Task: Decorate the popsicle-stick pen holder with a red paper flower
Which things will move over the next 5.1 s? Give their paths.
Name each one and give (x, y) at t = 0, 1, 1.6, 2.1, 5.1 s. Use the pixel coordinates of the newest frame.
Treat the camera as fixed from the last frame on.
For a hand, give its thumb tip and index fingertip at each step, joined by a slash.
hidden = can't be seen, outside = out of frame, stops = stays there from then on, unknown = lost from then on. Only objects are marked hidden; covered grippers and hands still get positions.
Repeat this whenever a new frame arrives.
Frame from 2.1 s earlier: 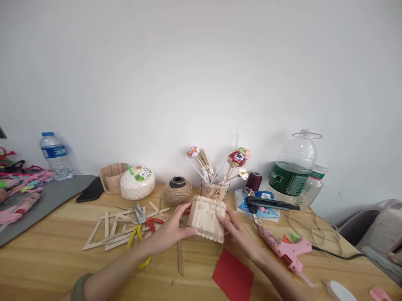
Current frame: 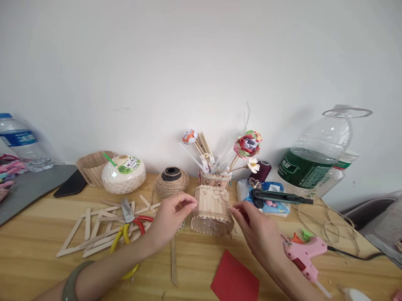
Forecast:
red paper square: (235, 278) (235, 278) (235, 278) (235, 278) (217, 281)
red and yellow handled scissors: (131, 227) (131, 227) (131, 227) (131, 227) (223, 206)
left hand: (196, 204)/(198, 207) (200, 237)/(203, 255) (199, 220)/(197, 228) (201, 232)/(210, 243) (204, 285)/(208, 295)
right hand: (231, 207)/(234, 216) (230, 240)/(228, 253) (256, 199)/(260, 214) (274, 226)/(276, 231) (197, 221)/(202, 214)

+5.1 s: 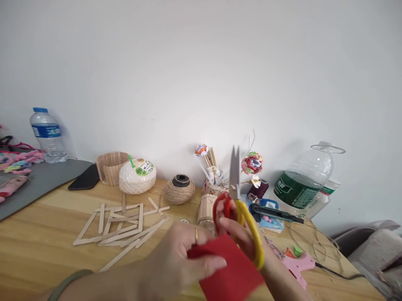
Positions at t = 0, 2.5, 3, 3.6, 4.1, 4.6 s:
red paper square: (227, 269) (214, 224) (215, 217) (200, 195) (215, 242) (223, 246)
red and yellow handled scissors: (236, 209) hidden (243, 238) (217, 280) (221, 268) (221, 268)
left hand: (227, 260)/(226, 272) (216, 219)/(215, 217) (210, 211)/(209, 212) (194, 186)/(194, 187) (215, 227)/(208, 232) (225, 240)/(221, 244)

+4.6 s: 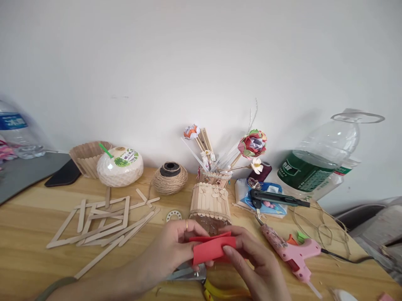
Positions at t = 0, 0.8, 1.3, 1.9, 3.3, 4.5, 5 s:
red paper square: (213, 248) (214, 248) (214, 248) (207, 265) (212, 270) (210, 265) (208, 268)
left hand: (215, 243)/(212, 244) (217, 252)/(213, 243) (217, 253)/(215, 250) (215, 258)/(213, 260) (213, 253)/(215, 253) (211, 260)/(212, 246) (211, 249)/(210, 254)
right hand: (223, 244)/(220, 256) (222, 242)/(223, 250) (224, 237)/(221, 248) (215, 247)/(213, 261) (229, 256)/(217, 262) (216, 246)/(215, 267) (214, 250)/(214, 270)

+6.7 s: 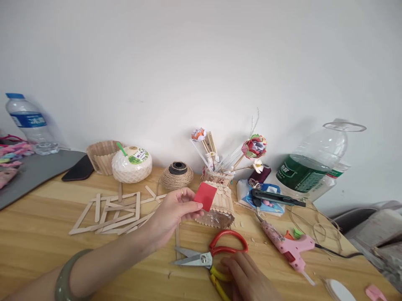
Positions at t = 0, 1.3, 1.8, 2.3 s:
red paper square: (205, 196) (197, 187) (204, 200) (202, 202)
red and yellow handled scissors: (214, 262) hidden hidden (225, 247)
left hand: (206, 204)/(198, 203) (197, 189)/(189, 188) (205, 205)/(197, 204) (206, 209)/(198, 209)

